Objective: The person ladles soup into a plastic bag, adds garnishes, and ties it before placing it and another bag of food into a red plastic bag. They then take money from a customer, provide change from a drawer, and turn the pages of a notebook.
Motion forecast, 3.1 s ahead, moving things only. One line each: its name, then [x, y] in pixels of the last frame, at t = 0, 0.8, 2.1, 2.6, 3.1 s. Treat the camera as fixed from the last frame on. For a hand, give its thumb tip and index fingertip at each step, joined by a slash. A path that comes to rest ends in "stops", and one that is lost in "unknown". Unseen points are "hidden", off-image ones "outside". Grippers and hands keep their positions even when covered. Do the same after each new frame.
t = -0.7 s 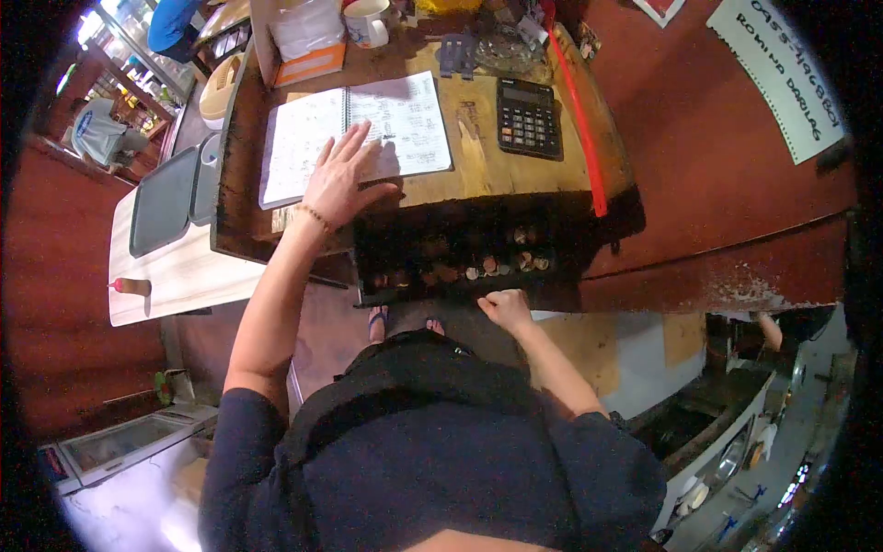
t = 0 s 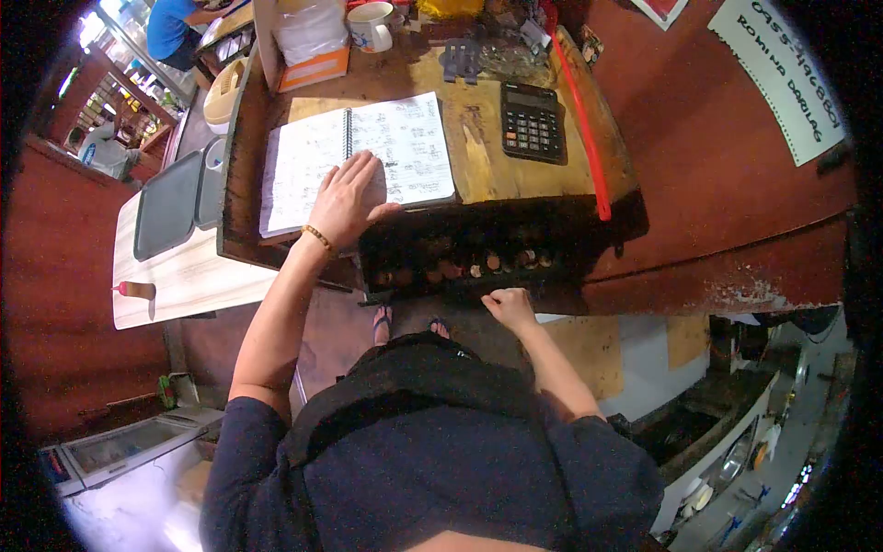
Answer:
left hand: [392, 201]/[373, 155] [286, 193]/[289, 202] [311, 146]/[335, 183] [365, 188]/[372, 171] [414, 315]/[414, 304]
right hand: [483, 294]/[493, 297] [483, 295]/[491, 296] [484, 295]/[492, 297] [484, 295]/[493, 300] [483, 269]/[490, 266]

